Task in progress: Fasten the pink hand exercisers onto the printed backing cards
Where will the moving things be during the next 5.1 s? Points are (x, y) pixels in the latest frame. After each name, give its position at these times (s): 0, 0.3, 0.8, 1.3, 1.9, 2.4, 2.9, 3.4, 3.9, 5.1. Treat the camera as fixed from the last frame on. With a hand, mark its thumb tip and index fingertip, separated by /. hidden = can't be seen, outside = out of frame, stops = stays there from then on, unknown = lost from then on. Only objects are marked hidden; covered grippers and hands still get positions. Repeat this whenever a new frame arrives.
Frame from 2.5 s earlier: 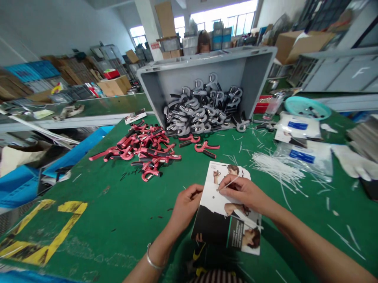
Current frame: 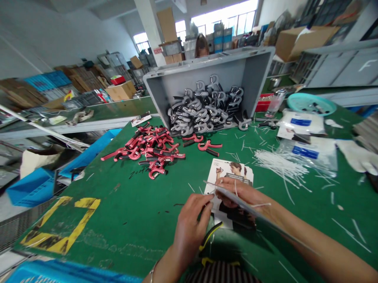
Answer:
printed backing card: (251, 211) (235, 222) (235, 225) (236, 225) (212, 180) (210, 176) stops
pink hand exerciser: (209, 147) (209, 147) (209, 147) (209, 147) (209, 147) (221, 135) (214, 177) (215, 182) (218, 181) (216, 175)
white cable tie: (235, 191) (222, 183) (223, 183) (217, 197) (214, 196) (222, 197) stops
left hand: (210, 208)/(216, 199) (211, 200)/(215, 197) (211, 203)/(213, 200) (202, 196)/(206, 193) (202, 197)/(196, 194) (186, 187)/(187, 182) (202, 181)/(204, 174) (213, 170)/(214, 168) (215, 176)/(216, 176) (214, 172)/(215, 176)
right hand: (220, 187)/(219, 192) (221, 187)/(217, 188) (222, 186)/(219, 189) (216, 201)/(217, 201) (218, 150)/(217, 150) (223, 140)/(225, 145) (225, 174)/(224, 186) (218, 185)/(215, 186) (219, 175)/(218, 179) (217, 173)/(214, 168)

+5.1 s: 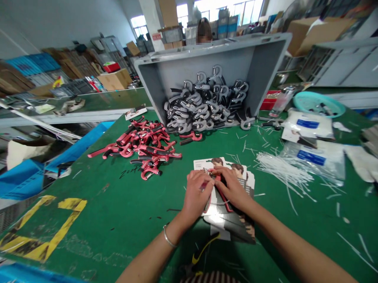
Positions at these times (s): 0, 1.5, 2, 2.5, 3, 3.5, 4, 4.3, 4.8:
yellow and black cutting pliers: (198, 259) (198, 259) (198, 259) (198, 259) (198, 259) (198, 259) (198, 259) (198, 259) (197, 268)
white cable tie: (221, 204) (210, 200) (213, 201) (216, 199) (215, 201) (212, 203) (212, 197) (215, 195) hidden
left hand: (213, 180)/(214, 184) (205, 202)/(208, 200) (211, 204)/(211, 204) (212, 205)/(212, 205) (213, 204)/(213, 205) (211, 207)/(211, 213) (209, 204)/(208, 193) (212, 199)/(205, 188) (210, 188)/(206, 182)
right hand: (216, 180)/(213, 174) (215, 200)/(212, 206) (217, 200)/(219, 204) (221, 201)/(222, 204) (219, 202)/(219, 206) (213, 206)/(215, 209) (219, 198)/(216, 201) (224, 194)/(223, 199) outside/(198, 240)

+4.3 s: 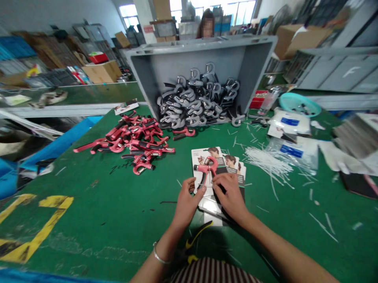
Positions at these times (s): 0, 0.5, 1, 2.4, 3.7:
printed backing card: (210, 173) (209, 172) (203, 180) (209, 193) (181, 172)
pink hand exerciser: (209, 170) (203, 171) (199, 177) (211, 198) (183, 174)
yellow and black cutting pliers: (192, 247) (189, 252) (222, 243) (236, 217) (209, 216)
white cable tie: (207, 186) hidden hidden (208, 205) (179, 193)
left hand: (204, 188)/(198, 179) (203, 178)/(199, 174) (196, 183)/(196, 178) (202, 207)/(197, 182) (181, 197)/(173, 187)
right hand: (215, 183)/(214, 188) (200, 281)/(190, 227) (231, 243)/(219, 250) (239, 225)/(231, 233) (206, 230)/(204, 205)

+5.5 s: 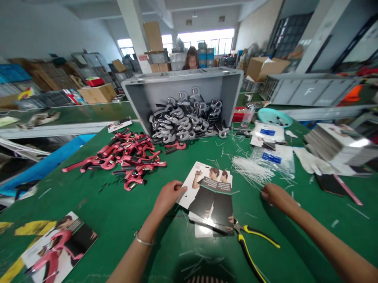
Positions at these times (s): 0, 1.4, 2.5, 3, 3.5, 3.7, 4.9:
printed backing card: (200, 189) (183, 196) (193, 195) (195, 194) (195, 196) stops
white cable tie: (263, 191) (185, 182) (195, 185) (197, 183) (197, 183) (196, 184) (199, 191)
left hand: (186, 186)/(183, 186) (170, 193)/(173, 192) (181, 202)/(185, 199) (186, 202)/(192, 199) (188, 202)/(191, 205) (188, 202)/(190, 205) (186, 195)/(184, 187)
right hand: (266, 194)/(268, 197) (187, 181)/(187, 181) (195, 185)/(193, 186) (197, 183)/(195, 184) (197, 183)/(194, 184) (198, 183)/(193, 183) (203, 189)/(201, 191)

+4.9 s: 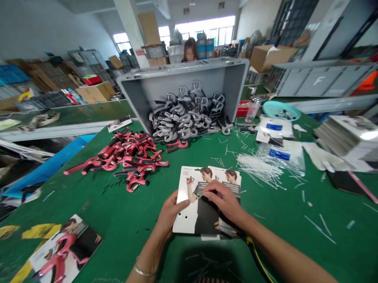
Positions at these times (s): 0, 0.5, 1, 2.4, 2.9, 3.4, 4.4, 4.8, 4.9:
printed backing card: (197, 200) (208, 203) (211, 203) (207, 238) (209, 223) (204, 210) (214, 224) (215, 222) (217, 225)
white cable tie: hidden hidden hidden hidden (206, 156) (206, 180) (213, 188) (209, 190) (208, 191)
left hand: (190, 199)/(188, 189) (199, 200)/(199, 190) (192, 199)/(191, 191) (190, 205)/(192, 203) (191, 197)/(192, 195) (190, 191)/(191, 192) (192, 193)/(196, 196) (190, 222)/(198, 223) (190, 230)/(198, 227)
right hand: (208, 193)/(206, 195) (243, 164)/(242, 166) (257, 182)/(260, 184) (229, 173)/(226, 174) (201, 159)/(204, 156) (212, 170)/(213, 172) (205, 194)/(206, 194) stops

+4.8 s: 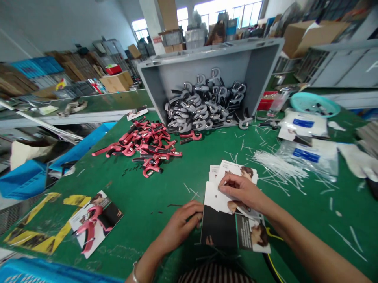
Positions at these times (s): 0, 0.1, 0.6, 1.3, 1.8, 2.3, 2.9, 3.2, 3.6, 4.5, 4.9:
printed backing card: (234, 217) (237, 220) (233, 231) (231, 235) (224, 237) (216, 192) (233, 201) (241, 202) stops
pink hand exerciser: (151, 167) (151, 167) (151, 167) (151, 167) (151, 167) (151, 167) (150, 168) (150, 173) (188, 208) (237, 193) (237, 197)
pink hand exerciser: hidden hidden hidden hidden hidden hidden (149, 161) (145, 165) (150, 188) stops
white cable tie: (225, 185) (224, 185) (218, 190) (215, 208) (207, 206) (193, 189) (238, 217) hidden hidden hidden hidden
left hand: (204, 213)/(210, 215) (203, 220)/(211, 218) (207, 202)/(215, 204) (211, 216)/(210, 199) (207, 198)/(208, 198) (191, 191)/(190, 191) (150, 178)/(151, 174) (153, 177)/(153, 179) (172, 179)/(178, 195) (236, 182)/(233, 173) (229, 185)/(233, 182)
right hand: (221, 188)/(222, 189) (220, 189)/(221, 191) (217, 193)/(216, 193) (214, 216)/(214, 206) (207, 213)/(209, 207) (225, 187)/(223, 182) (236, 195)/(231, 195) (236, 227)/(225, 222) (202, 240)/(204, 202) (261, 201)/(251, 194) (255, 204)/(251, 200)

